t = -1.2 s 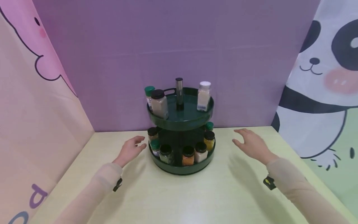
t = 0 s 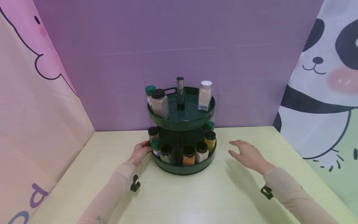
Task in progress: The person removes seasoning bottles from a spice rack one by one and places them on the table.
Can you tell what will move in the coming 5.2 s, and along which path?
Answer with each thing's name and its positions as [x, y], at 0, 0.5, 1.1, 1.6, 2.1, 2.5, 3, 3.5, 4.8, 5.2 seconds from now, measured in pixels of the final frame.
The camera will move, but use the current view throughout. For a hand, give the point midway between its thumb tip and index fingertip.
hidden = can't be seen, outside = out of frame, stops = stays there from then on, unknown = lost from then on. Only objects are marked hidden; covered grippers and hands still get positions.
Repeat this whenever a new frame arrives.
small green-capped bottle of red spice: [210, 128] [210, 128] [210, 128] [210, 128] [210, 128] [210, 128] [211, 127] [212, 125] [218, 121] [222, 120]
right hand: [230, 146] [225, 136] [217, 126] [210, 127] [208, 127] [208, 128] [209, 128] [210, 125] [217, 117] [221, 116]

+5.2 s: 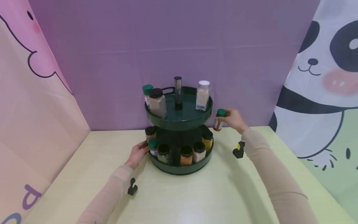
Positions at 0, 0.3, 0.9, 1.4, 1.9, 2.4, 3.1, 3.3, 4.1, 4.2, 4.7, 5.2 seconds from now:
small green-capped bottle of red spice: [219, 120] [221, 120] [227, 121] [232, 123] [237, 124] [242, 125] [247, 129] [248, 130] [251, 134] [251, 135] [251, 138] [251, 141]
right hand: [218, 116] [220, 116] [226, 117] [231, 118] [236, 119] [241, 121] [246, 124] [247, 125] [249, 129] [250, 130] [250, 134] [251, 135]

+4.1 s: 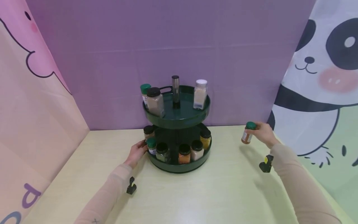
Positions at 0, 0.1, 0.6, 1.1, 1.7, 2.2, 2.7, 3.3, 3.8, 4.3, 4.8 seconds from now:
small green-capped bottle of red spice: [248, 133] [248, 133] [249, 137] [248, 139] [248, 141] stops
right hand: [247, 128] [247, 128] [248, 132] [249, 134] [248, 135] stops

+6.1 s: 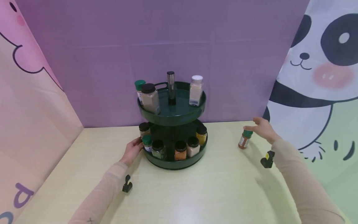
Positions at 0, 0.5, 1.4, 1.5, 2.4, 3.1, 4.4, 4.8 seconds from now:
right hand: [249, 122] [243, 118] [230, 120] [230, 120] [221, 123] [214, 127] [206, 132] [203, 133]

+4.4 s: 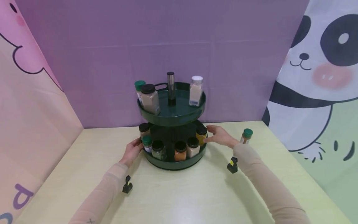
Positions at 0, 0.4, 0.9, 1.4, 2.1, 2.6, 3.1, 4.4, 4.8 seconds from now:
right hand: [206, 132] [203, 134] [201, 137] [200, 137] [200, 137] [200, 137] [200, 137] [200, 135] [199, 133]

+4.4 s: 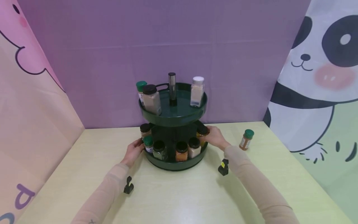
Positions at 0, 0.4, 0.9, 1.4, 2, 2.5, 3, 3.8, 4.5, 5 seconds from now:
black-lidded jar of yellow spice: [202, 136] [203, 134] [204, 131] [206, 129] [209, 128] [213, 129] [216, 129] [223, 132] [228, 134] [230, 136]
right hand: [201, 136] [200, 134] [201, 129] [203, 128] [208, 126] [211, 127] [214, 127] [222, 129] [226, 132] [230, 135]

